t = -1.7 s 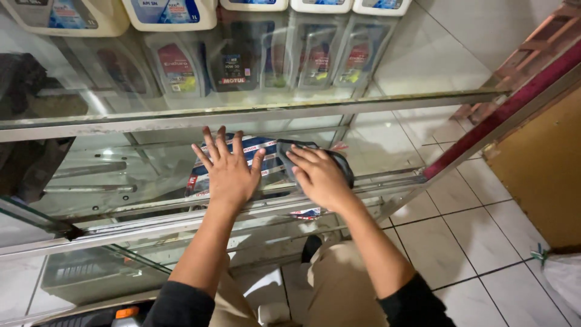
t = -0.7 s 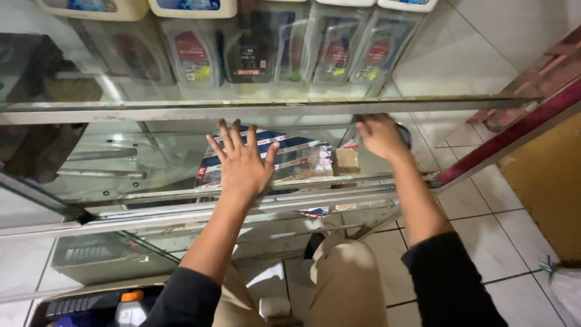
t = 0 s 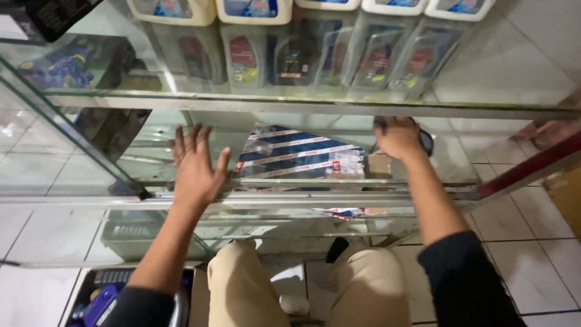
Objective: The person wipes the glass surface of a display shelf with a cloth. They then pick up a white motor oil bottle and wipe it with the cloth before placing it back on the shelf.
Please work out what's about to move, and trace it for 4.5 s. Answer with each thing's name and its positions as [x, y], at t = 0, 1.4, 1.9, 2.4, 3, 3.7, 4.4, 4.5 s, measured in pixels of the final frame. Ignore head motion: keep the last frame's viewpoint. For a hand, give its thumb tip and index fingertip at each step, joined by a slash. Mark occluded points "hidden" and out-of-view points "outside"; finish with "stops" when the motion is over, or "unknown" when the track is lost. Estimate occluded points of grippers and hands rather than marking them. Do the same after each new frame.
dark gray cloth: [409, 137] [280, 160] [290, 127] [257, 126] [209, 117] [320, 156] [287, 130] [281, 123]
left hand: [228, 151]/[209, 127] [217, 145]/[195, 129] [208, 144]/[190, 130] [206, 147]/[187, 131] [205, 143]/[184, 126] [263, 145]/[236, 121] [267, 141]/[240, 119] [267, 140]/[240, 118]
right hand: [376, 126]/[383, 115] [272, 170]/[260, 158] [260, 129]/[263, 115] [212, 127]/[220, 108] [185, 139]/[186, 133] [289, 163]/[292, 147] [263, 141]/[252, 126] [258, 131]/[249, 117]

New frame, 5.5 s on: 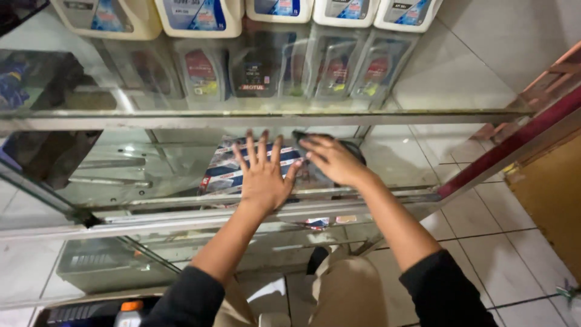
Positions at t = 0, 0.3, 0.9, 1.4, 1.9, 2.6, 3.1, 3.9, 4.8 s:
dark gray cloth: [332, 152] [407, 136] [389, 167] [407, 156] [375, 168] [319, 172] [352, 142] [269, 133] [214, 152]
left hand: [299, 162]/[277, 135] [296, 157]/[269, 135] [302, 161]/[277, 136] [300, 161]/[275, 138] [301, 160]/[275, 136] [279, 155]/[257, 127] [163, 174]/[135, 143] [130, 163]/[107, 141] [129, 165]/[100, 139]
right hand: [309, 158]/[303, 145] [369, 119]/[375, 116] [361, 162]/[365, 158] [382, 148]/[384, 136] [357, 170]/[352, 152] [300, 188]/[291, 174] [320, 135]/[325, 137] [230, 127]/[246, 139] [143, 148]/[146, 146]

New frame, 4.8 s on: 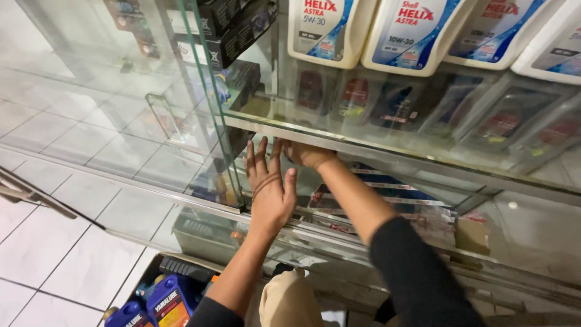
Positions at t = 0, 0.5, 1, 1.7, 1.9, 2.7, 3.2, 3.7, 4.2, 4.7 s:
dark gray cloth: [343, 171] [310, 174] [478, 212] [422, 208] [482, 215] [403, 146] [433, 209] [513, 253] [383, 322] outside
left hand: [293, 169]/[277, 140] [299, 170]/[278, 138] [384, 198]/[359, 156] [382, 193]/[357, 156] [382, 195]/[359, 157] [383, 193]/[358, 157] [387, 195]/[359, 158] [381, 199]/[359, 169] [336, 296]/[341, 285] [315, 324]/[318, 309]
right hand: [282, 149]/[283, 148] [283, 204]/[280, 189] [442, 204]/[446, 186] [394, 221]/[383, 204] [452, 216]/[443, 195] [377, 147]/[381, 138] [405, 221]/[403, 191] [471, 242]/[478, 231] outside/[353, 314] outside

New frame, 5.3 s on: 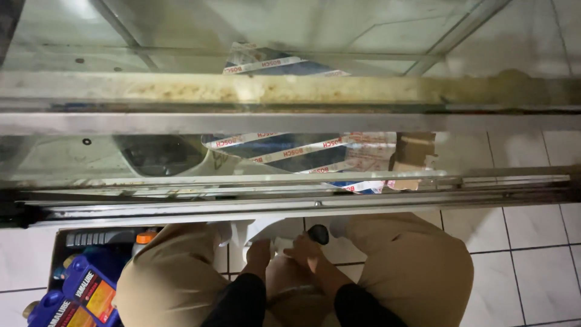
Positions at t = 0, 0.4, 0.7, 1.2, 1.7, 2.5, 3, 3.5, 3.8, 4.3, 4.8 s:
dark gray cloth: [318, 234] [335, 228] [342, 228] [362, 242] outside outside outside outside outside outside outside
white Shell Helix oil bottle: [283, 245] [290, 227] [293, 221] [290, 231] outside outside outside outside outside outside outside
left hand: [267, 247]/[269, 243] [273, 226]/[272, 219] [278, 229]/[273, 219] [274, 246]/[277, 203] outside outside outside outside outside outside outside
right hand: [294, 255]/[291, 254] [302, 233]/[296, 226] [311, 232]/[300, 222] [317, 251]/[301, 234] outside outside outside outside outside outside outside

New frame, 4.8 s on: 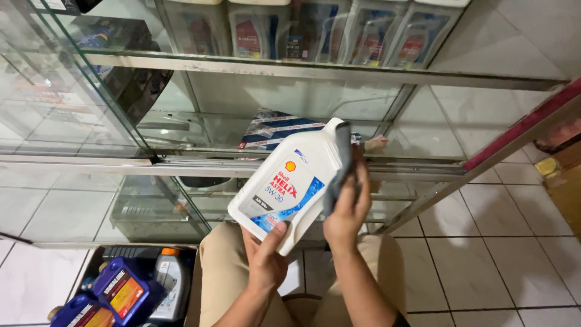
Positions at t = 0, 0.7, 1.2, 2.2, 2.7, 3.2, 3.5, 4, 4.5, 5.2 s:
dark gray cloth: [340, 168] [318, 204] [355, 201] [341, 168] [348, 157] [316, 209] [338, 193] [350, 214] [335, 201] [320, 189]
white Shell Helix oil bottle: [287, 188] [285, 184] [303, 198] [305, 214] [300, 209] [282, 191] [289, 199] [319, 180] [298, 195] [287, 191]
left hand: [281, 227]/[262, 200] [287, 225]/[272, 206] [301, 242]/[286, 214] [313, 257]/[281, 220] [300, 251]/[269, 214] [285, 237]/[271, 212] [290, 246]/[279, 218] [310, 267]/[296, 212] [288, 199]/[296, 191] [281, 207]/[287, 201]
right hand: [349, 177]/[352, 152] [317, 214]/[327, 190] [341, 212]/[360, 196] [345, 162]/[345, 156] [353, 151]/[351, 148] [319, 211]/[325, 194] [343, 198]/[333, 188] [333, 220]/[333, 196] [321, 218]/[341, 182] [301, 210]/[309, 185]

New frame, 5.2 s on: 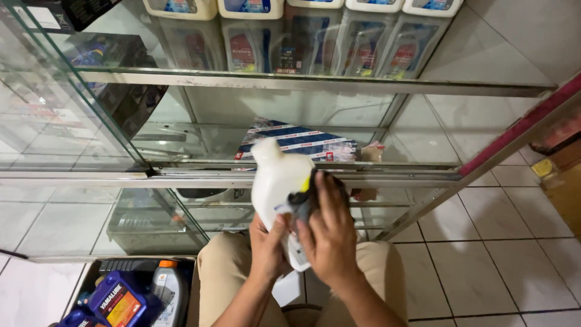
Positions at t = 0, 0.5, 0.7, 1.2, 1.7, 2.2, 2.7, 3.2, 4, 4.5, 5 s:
dark gray cloth: [318, 198] [313, 189] [306, 200] [337, 194] [323, 207] [316, 207] [336, 218] [344, 227] [365, 243] [332, 236] [343, 212]
white Shell Helix oil bottle: [285, 200] [286, 206] [270, 186] [300, 220] [298, 217] [301, 232] [298, 230] [302, 233] [304, 195] [279, 215] [316, 247]
left hand: [280, 216]/[286, 209] [288, 224]/[289, 214] [265, 205]/[267, 194] [298, 226]/[296, 214] [290, 223]/[294, 208] [303, 239]/[300, 216] [296, 234]/[294, 213] [286, 228]/[299, 223] [320, 244]/[280, 185] [289, 246]/[298, 218] [322, 278]/[328, 236]
right hand: [299, 219]/[307, 194] [303, 208]/[313, 181] [281, 231]/[284, 199] [331, 203]/[328, 203] [309, 223]/[307, 207] [313, 226]/[305, 208] [328, 221]/[329, 210] [347, 215]/[328, 211] [334, 256]/[352, 242] [326, 246]/[332, 217] [341, 203]/[340, 199]

